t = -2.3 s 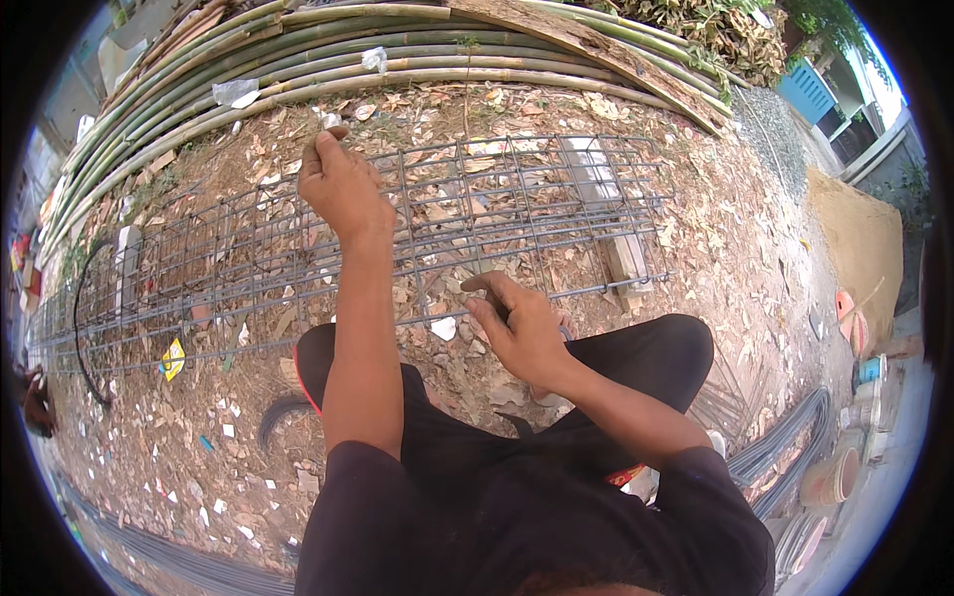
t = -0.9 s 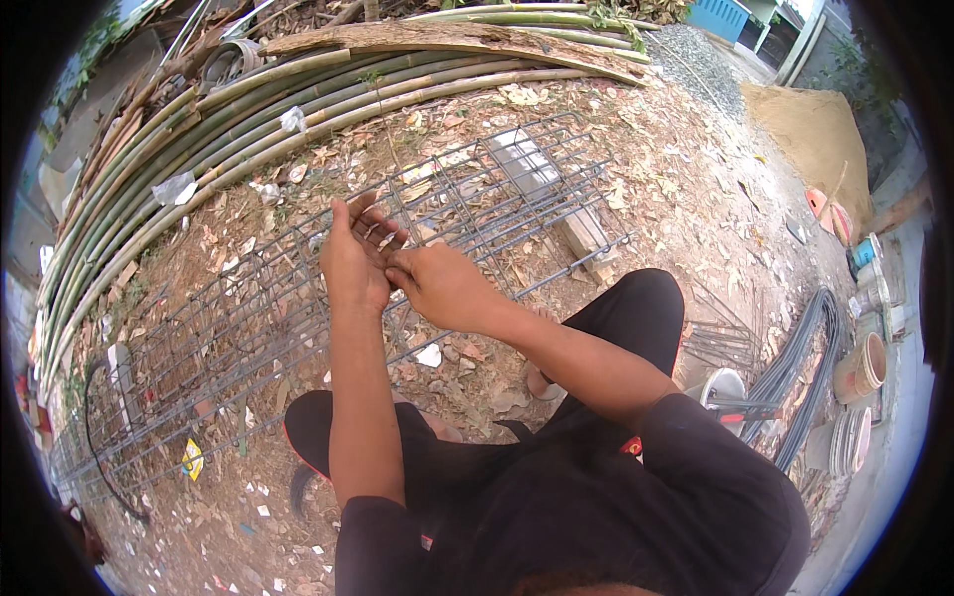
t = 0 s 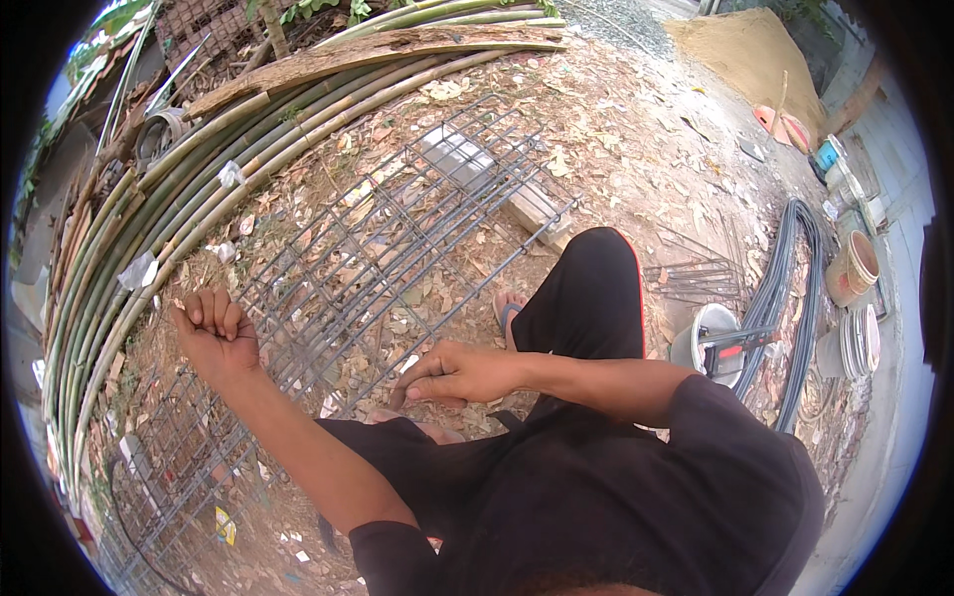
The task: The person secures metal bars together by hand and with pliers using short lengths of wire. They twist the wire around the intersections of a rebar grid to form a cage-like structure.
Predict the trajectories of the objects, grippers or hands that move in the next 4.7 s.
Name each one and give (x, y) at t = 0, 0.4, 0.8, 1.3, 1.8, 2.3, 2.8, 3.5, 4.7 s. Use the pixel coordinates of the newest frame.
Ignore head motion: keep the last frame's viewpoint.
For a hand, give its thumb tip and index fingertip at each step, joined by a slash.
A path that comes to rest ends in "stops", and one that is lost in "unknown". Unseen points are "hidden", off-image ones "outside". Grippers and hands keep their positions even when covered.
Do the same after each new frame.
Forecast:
thin length of tie wire: hidden hidden (486, 219) (533, 344) (501, 340) (481, 315) (479, 311) (477, 299) (482, 304)
left hand: (170, 303)/(192, 322) (223, 226)/(256, 231) (451, 191)/(477, 204) (469, 289)/(463, 307) (470, 297)/(459, 312) (475, 299)/(468, 315) stops
right hand: (417, 393)/(408, 396) (549, 253)/(530, 224) (495, 216)/(485, 224) (537, 339)/(532, 347) (519, 342)/(510, 340) (493, 325)/(486, 319) (491, 322)/(486, 315) (484, 297)/(487, 295) (497, 311)/(487, 300)

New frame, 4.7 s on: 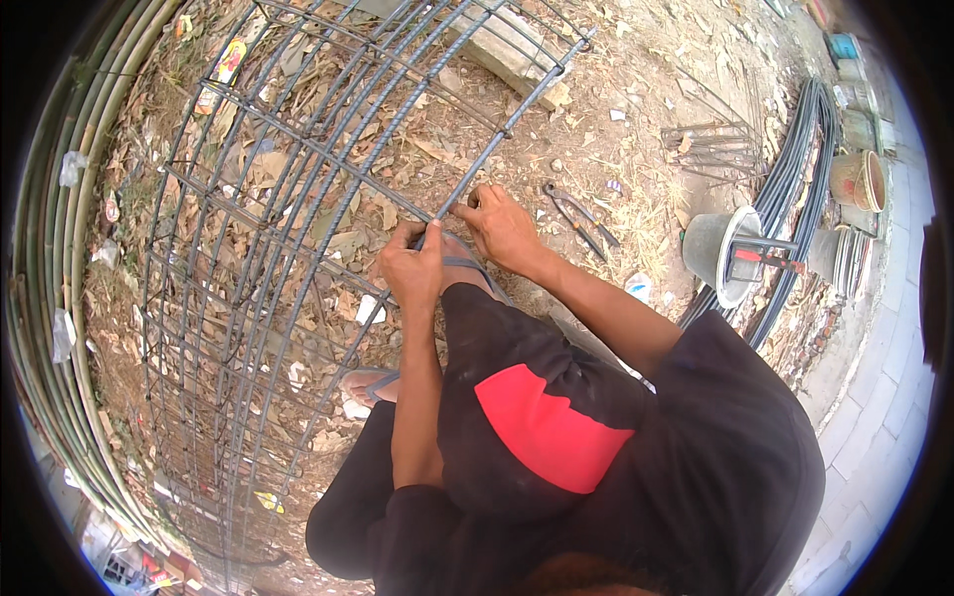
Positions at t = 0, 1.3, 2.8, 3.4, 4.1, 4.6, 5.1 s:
metal pliers with orange-banded handles: (577, 218) (577, 218) (577, 218) (577, 206) (516, 183) (489, 196) (490, 215)
thin length of tie wire: (446, 218) (453, 237) (439, 232) (595, 224) (662, 184) hidden hidden
left hand: (434, 223)/(427, 230) (435, 221)/(430, 227) (436, 214)/(438, 233) (433, 198)/(443, 218) (440, 193)/(451, 210) (449, 191)/(457, 207) (449, 189)/(454, 206)
right hand: (470, 225)/(451, 207) (471, 239)/(469, 249) (448, 236)/(456, 252) (580, 222)/(595, 203) (563, 185)/(554, 187) (534, 188)/(526, 189) (529, 219)/(517, 192)

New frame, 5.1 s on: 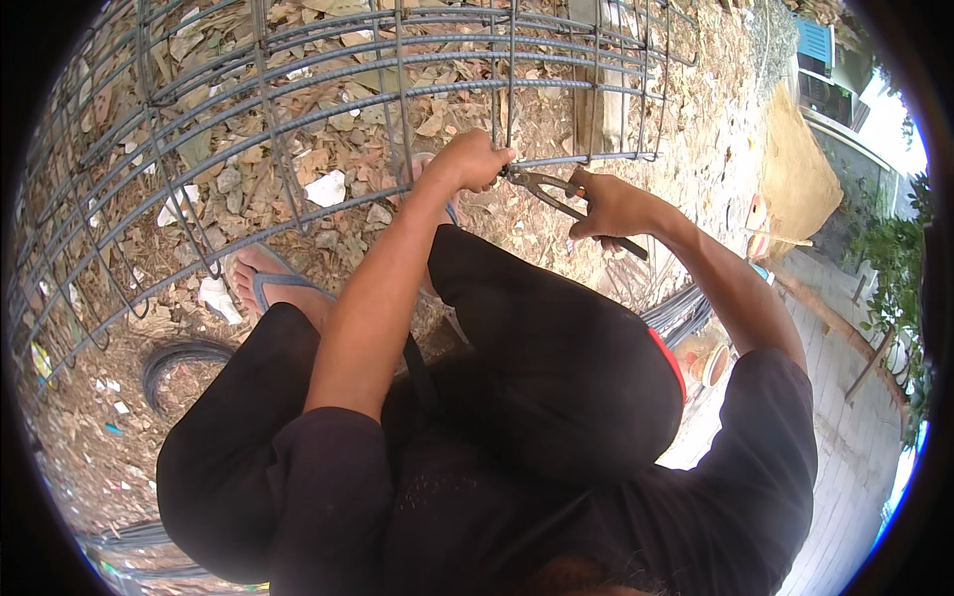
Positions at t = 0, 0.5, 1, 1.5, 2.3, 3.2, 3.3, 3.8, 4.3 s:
metal pliers with orange-banded handles: (566, 201) (565, 162) (569, 192) (561, 186) (568, 187) (551, 229) (540, 232) (610, 155) (609, 122)
thin length of tie wire: hidden hidden hidden hidden (683, 253) (679, 264) (639, 264) (508, 236) (492, 228)
left hand: (513, 154)/(487, 167) (516, 137)/(487, 171) (516, 138)/(489, 166) (517, 138)/(488, 169) (517, 138)/(487, 165) (512, 183)/(471, 200) (523, 203)/(488, 222) (521, 204)/(502, 223) (501, 236)/(484, 238)
right hand: (588, 226)/(583, 202) (594, 166)/(590, 150) (589, 216)/(594, 192) (590, 200)/(589, 180) (588, 214)/(589, 181) (555, 230)/(542, 239) (546, 242)/(528, 233) (598, 179)/(614, 154) (514, 218)/(501, 213)

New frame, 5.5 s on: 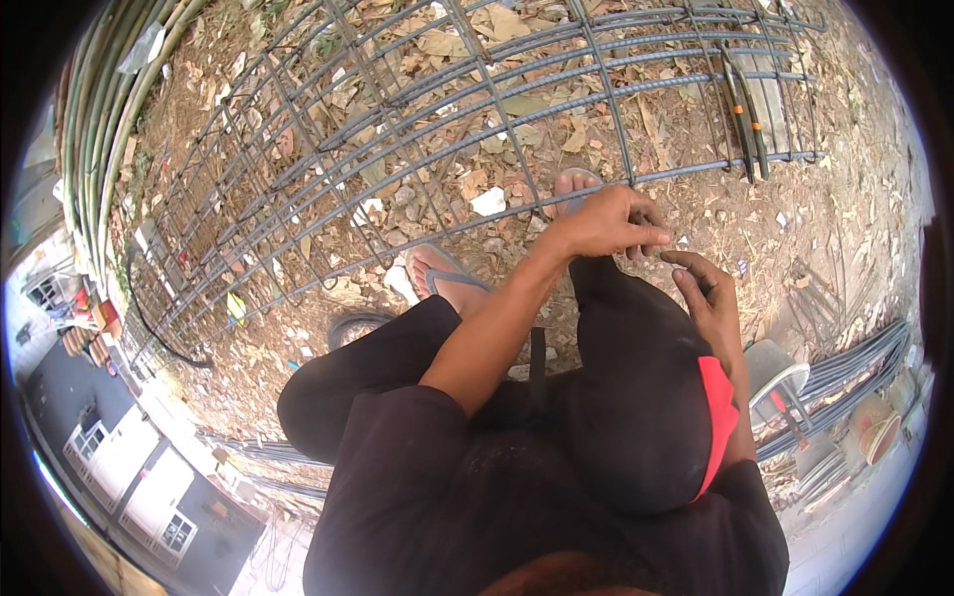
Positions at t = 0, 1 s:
thin length of tie wire: (660, 250) (600, 107)
left hand: (662, 235)/(657, 227) (593, 88)/(583, 93)
right hand: (680, 268)/(669, 257) (613, 141)/(621, 140)

